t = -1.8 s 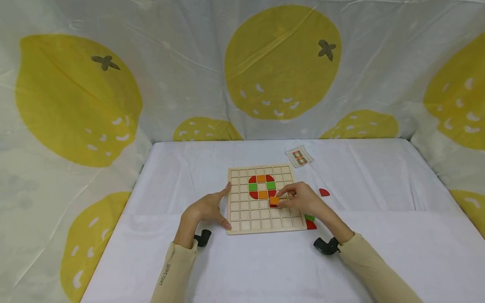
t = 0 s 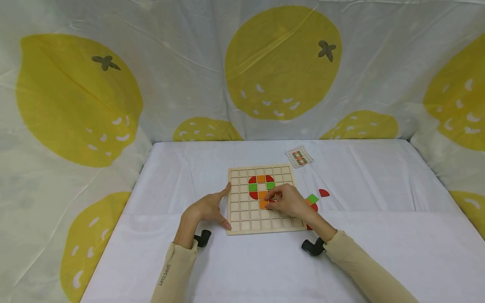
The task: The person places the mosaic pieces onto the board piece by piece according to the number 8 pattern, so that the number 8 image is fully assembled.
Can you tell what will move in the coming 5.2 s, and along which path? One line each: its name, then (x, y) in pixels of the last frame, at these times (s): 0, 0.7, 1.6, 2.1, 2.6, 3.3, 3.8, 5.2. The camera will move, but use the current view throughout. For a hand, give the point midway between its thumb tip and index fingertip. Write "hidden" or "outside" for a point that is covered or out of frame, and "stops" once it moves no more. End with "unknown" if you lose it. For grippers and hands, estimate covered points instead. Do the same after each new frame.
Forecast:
red quarter-circle tile: (324, 193) hidden (321, 192) (321, 193) (322, 191) (280, 197) (258, 204) (255, 205)
right hand: (258, 205) (302, 195) (315, 194) (316, 194) (317, 193) (274, 199) (252, 206) (247, 205)

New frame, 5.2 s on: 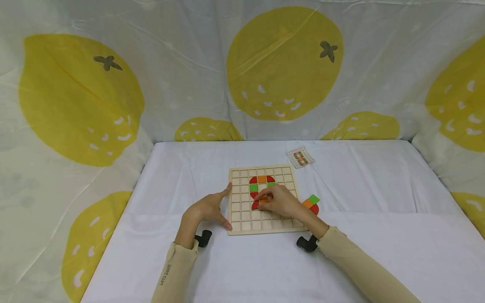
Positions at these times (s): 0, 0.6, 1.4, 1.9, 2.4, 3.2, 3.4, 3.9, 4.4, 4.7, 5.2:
green square tile: (314, 199) (314, 199) (314, 199) (314, 199) (313, 199) (314, 198) (314, 196) (292, 203) (279, 212) stops
right hand: (248, 206) (249, 206) (298, 195) (311, 199) (310, 201) (312, 199) (311, 198) (287, 206) (274, 214) stops

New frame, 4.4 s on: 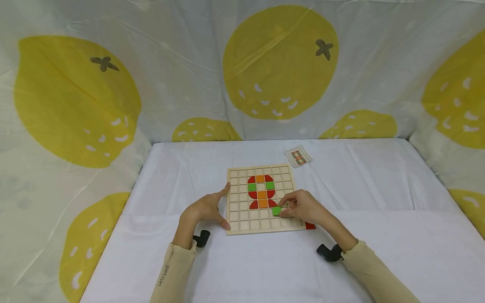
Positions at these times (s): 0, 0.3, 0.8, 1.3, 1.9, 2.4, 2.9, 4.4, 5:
red quarter-circle tile: (313, 208) (313, 208) (313, 208) (313, 208) (313, 208) (313, 208) (314, 209) (303, 210) (277, 221)
right hand: (271, 213) (271, 213) (270, 213) (268, 213) (283, 204) (306, 206) (309, 210) (295, 213) (271, 223)

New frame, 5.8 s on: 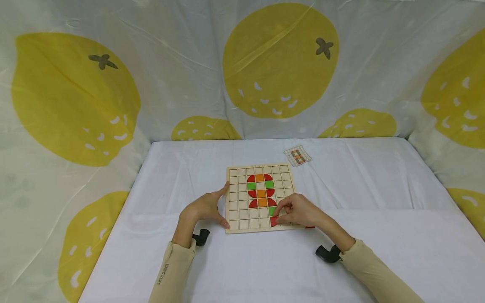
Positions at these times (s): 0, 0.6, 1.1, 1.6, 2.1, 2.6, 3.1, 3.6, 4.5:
orange square tile: (304, 203) (304, 203) (304, 203) (305, 203) (307, 203) (307, 202) (286, 208) (265, 220) (264, 222)
right hand: (268, 222) (273, 215) (300, 206) (300, 204) (304, 205) (304, 205) (282, 210) (261, 222) (260, 224)

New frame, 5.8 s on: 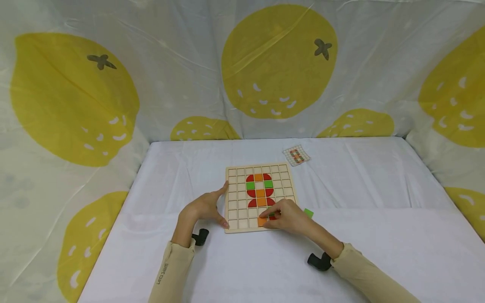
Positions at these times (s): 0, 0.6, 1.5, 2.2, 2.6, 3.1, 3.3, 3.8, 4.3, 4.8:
green square tile: (308, 213) (308, 213) (308, 213) (308, 213) (308, 215) (309, 212) (309, 212) (297, 203) (261, 212) (256, 213)
right hand: (255, 224) (255, 224) (296, 203) (303, 215) (303, 216) (305, 213) (304, 213) (292, 207) (254, 216) (249, 215)

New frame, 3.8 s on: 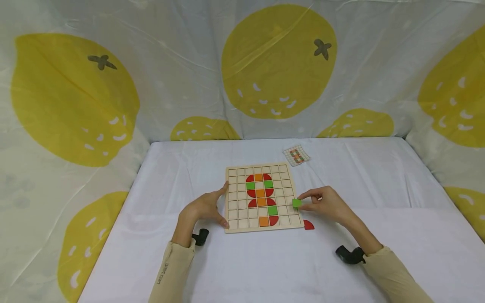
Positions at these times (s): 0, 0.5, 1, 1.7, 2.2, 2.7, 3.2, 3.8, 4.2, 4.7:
green square tile: (297, 203) (261, 212) (256, 213) stops
red quarter-circle tile: (308, 225) (308, 225) (308, 225) (308, 225) (308, 225) (308, 225) (308, 225) (309, 224) (312, 219) (317, 212)
right hand: (292, 206) (254, 215) (249, 214) (246, 213) (262, 205) (294, 208) (301, 221) (302, 225) (305, 222) (313, 213)

